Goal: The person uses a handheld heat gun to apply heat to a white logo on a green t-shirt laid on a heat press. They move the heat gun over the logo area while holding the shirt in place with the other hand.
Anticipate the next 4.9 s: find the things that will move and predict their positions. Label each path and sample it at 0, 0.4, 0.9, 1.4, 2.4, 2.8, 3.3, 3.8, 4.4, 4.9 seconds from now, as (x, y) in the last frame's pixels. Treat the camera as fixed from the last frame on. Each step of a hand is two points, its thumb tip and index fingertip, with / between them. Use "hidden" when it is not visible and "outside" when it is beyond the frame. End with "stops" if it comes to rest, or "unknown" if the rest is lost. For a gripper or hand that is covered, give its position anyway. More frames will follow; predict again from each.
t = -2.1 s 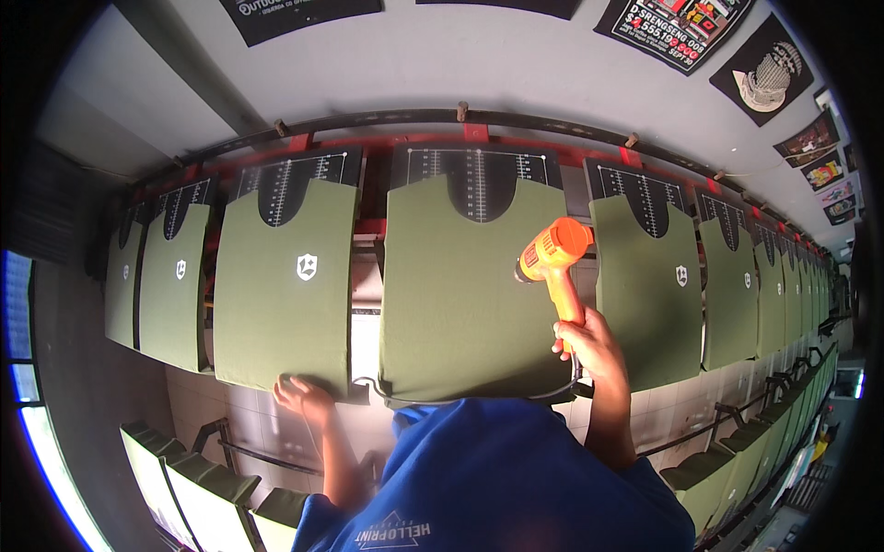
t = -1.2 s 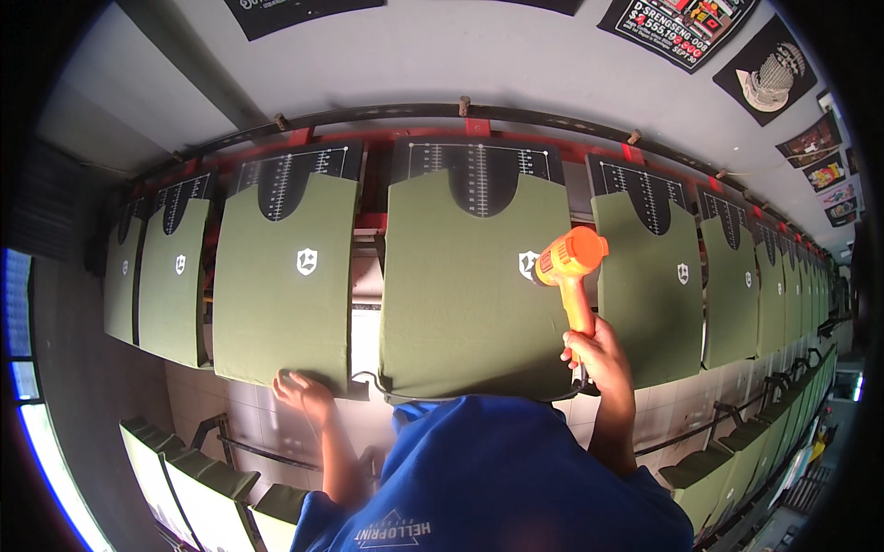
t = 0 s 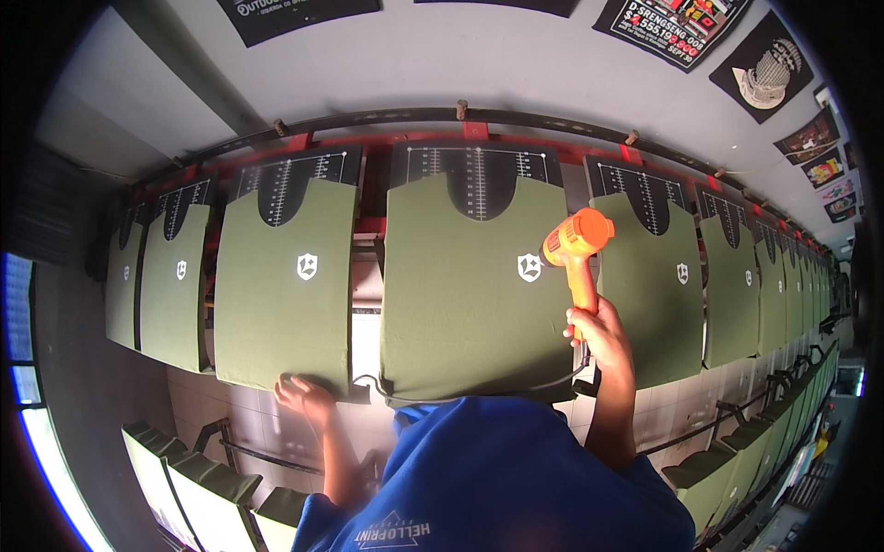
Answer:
orange heat gun: (577, 251) (567, 248) (554, 251) (561, 267) (678, 322) (736, 281) (717, 258) (715, 256) (713, 257) (717, 264)
black power cord: (370, 382) (371, 381) (367, 380) (368, 376) (418, 393) (488, 379) (515, 369) (662, 378) (779, 375) (775, 376)
left hand: (293, 379)/(279, 377) (294, 381)/(279, 377) (297, 378)/(283, 376) (298, 378)/(283, 373) (389, 449)/(376, 439) (473, 416)/(458, 402) (509, 409)/(491, 403) (657, 523)/(656, 513) (814, 438)/(809, 435) (814, 444)/(806, 440)
right hand: (571, 311)/(572, 306) (564, 308)/(565, 304) (554, 313)/(553, 307) (553, 331)/(555, 328) (678, 378)/(669, 363) (732, 325)/(728, 320) (719, 299)/(715, 296) (719, 299)/(715, 297) (720, 299)/(715, 297) (724, 307)/(719, 305)

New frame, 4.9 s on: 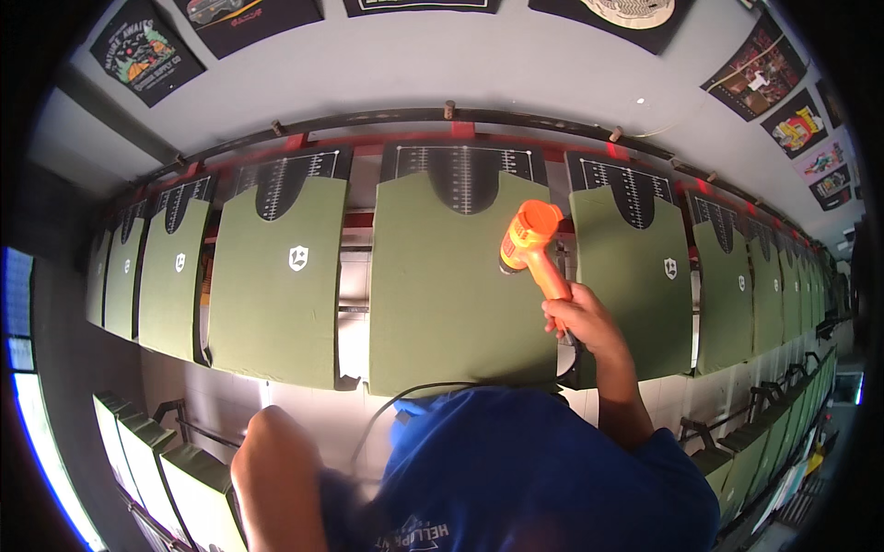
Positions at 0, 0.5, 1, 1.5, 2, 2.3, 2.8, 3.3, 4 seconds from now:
orange heat gun: (533, 243) (543, 252) (551, 252) (542, 239) (542, 231) (547, 234) (553, 235) (551, 243) (547, 258)
black power cord: (367, 431) (343, 407) (275, 458) (264, 401) (265, 395) (263, 395) (261, 393) (262, 393) (263, 386)
left hand: outside (183, 551)/(210, 539) (203, 385)/(218, 398) (267, 374)/(270, 389) (264, 369)/(276, 381) (265, 370)/(273, 384) (266, 369)/(273, 383) (266, 370)/(273, 384) (266, 367)/(275, 376)

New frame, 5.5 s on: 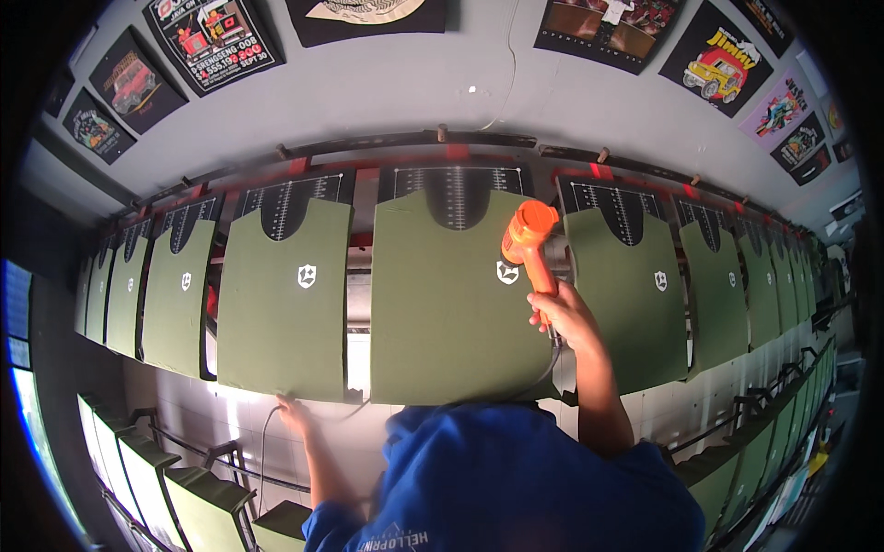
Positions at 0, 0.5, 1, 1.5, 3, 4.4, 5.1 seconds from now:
orange heat gun: (530, 241) (525, 244) (525, 245) (532, 245) (535, 255) (537, 266) (531, 265)
black power cord: (271, 414) (277, 411) (278, 411) (278, 411) (233, 414) (281, 410) (282, 411)
left hand: (278, 393)/(289, 395) (282, 391)/(275, 393) (287, 390)/(278, 395) (283, 395)/(280, 396) (210, 403)/(207, 402) (281, 392)/(292, 388) (282, 392)/(293, 390)
right hand: (532, 296)/(535, 297) (528, 296)/(531, 297) (529, 299)/(531, 299) (533, 299)/(535, 297) (539, 310)/(541, 308) (543, 322)/(545, 322) (538, 323)/(539, 320)

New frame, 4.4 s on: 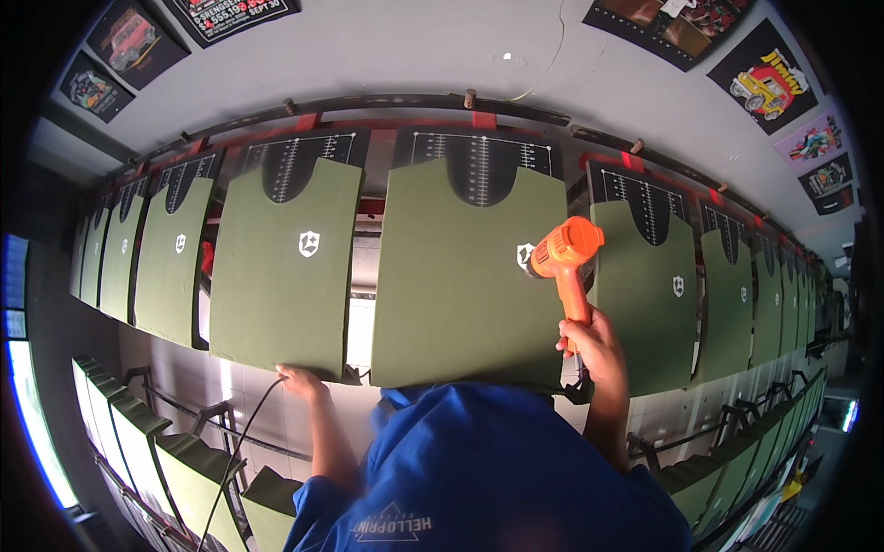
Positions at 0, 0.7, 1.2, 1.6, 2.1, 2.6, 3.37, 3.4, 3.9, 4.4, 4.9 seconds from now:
orange heat gun: (565, 258) (558, 256) (550, 247) (549, 238) (551, 229) (563, 250) (669, 319) (675, 320) (721, 290) (713, 278) (712, 272)
black power cord: (275, 384) (276, 385) (276, 384) (277, 385) (278, 385) (275, 380) (346, 414) (352, 421) (444, 433) (536, 425) (455, 419)
left hand: (276, 365)/(287, 359) (277, 365)/(288, 361) (277, 365)/(287, 362) (278, 366)/(288, 361) (279, 366)/(284, 361) (276, 361)/(285, 359) (344, 400)/(358, 394) (352, 402)/(366, 397) (451, 413)/(452, 407) (554, 397)/(546, 386) (463, 393)/(464, 393)
right hand: (565, 321)/(566, 319) (559, 320)/(559, 316) (553, 311)/(554, 306) (552, 300)/(552, 293) (553, 292)/(553, 287) (563, 312)/(563, 306) (677, 375)/(670, 364) (684, 375)/(677, 364) (719, 335)/(713, 327) (710, 320)/(706, 316) (712, 314)/(707, 310)

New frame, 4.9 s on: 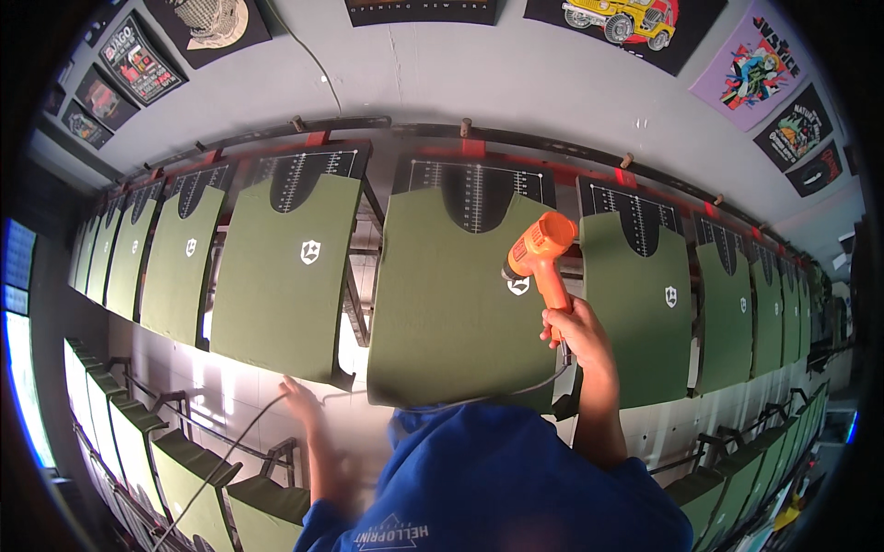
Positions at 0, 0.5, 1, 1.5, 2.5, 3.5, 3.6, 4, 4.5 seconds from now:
orange heat gun: (543, 254) (544, 258) (540, 268) (550, 276) (553, 261) (558, 257) (563, 259) (560, 266) (566, 277)
black power cord: (279, 399) (283, 378) (280, 384) (282, 378) (281, 383) (280, 385) (282, 381) stops
left hand: (285, 376)/(295, 380) (282, 360)/(291, 369) (286, 364)/(288, 366) stops
right hand: (546, 313)/(545, 309) (544, 319)/(542, 311) (544, 332)/(543, 322) (550, 337)/(550, 332) (550, 320)/(551, 315) (555, 315)/(555, 311) (556, 316)/(556, 312) (557, 326)/(557, 322) (559, 334)/(559, 330)

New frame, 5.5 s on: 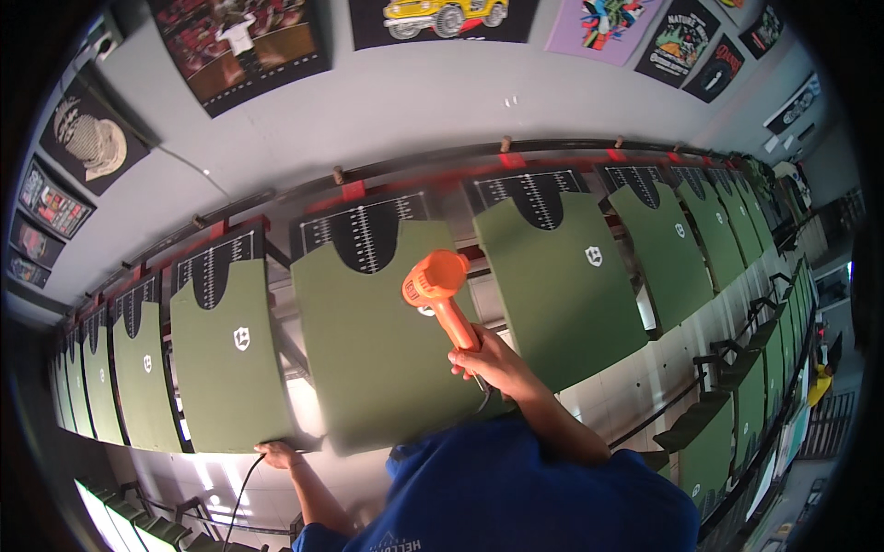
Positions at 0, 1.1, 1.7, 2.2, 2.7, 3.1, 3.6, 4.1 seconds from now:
orange heat gun: (438, 291) (626, 226) (618, 228) (619, 230) (622, 229) (623, 211) (577, 207) (572, 205)
black power cord: (258, 460) (417, 495) (526, 507) (588, 444) (524, 489) outside outside (746, 550)
left hand: (254, 444)/(269, 444) (381, 504)/(387, 491) outside unknown
right hand: (456, 355)/(453, 339) (638, 263)/(633, 266) (632, 268)/(628, 269) (632, 269)/(629, 271) (638, 267)/(633, 269) (631, 251)/(624, 243) (604, 244)/(598, 242) (601, 254)/(596, 256)

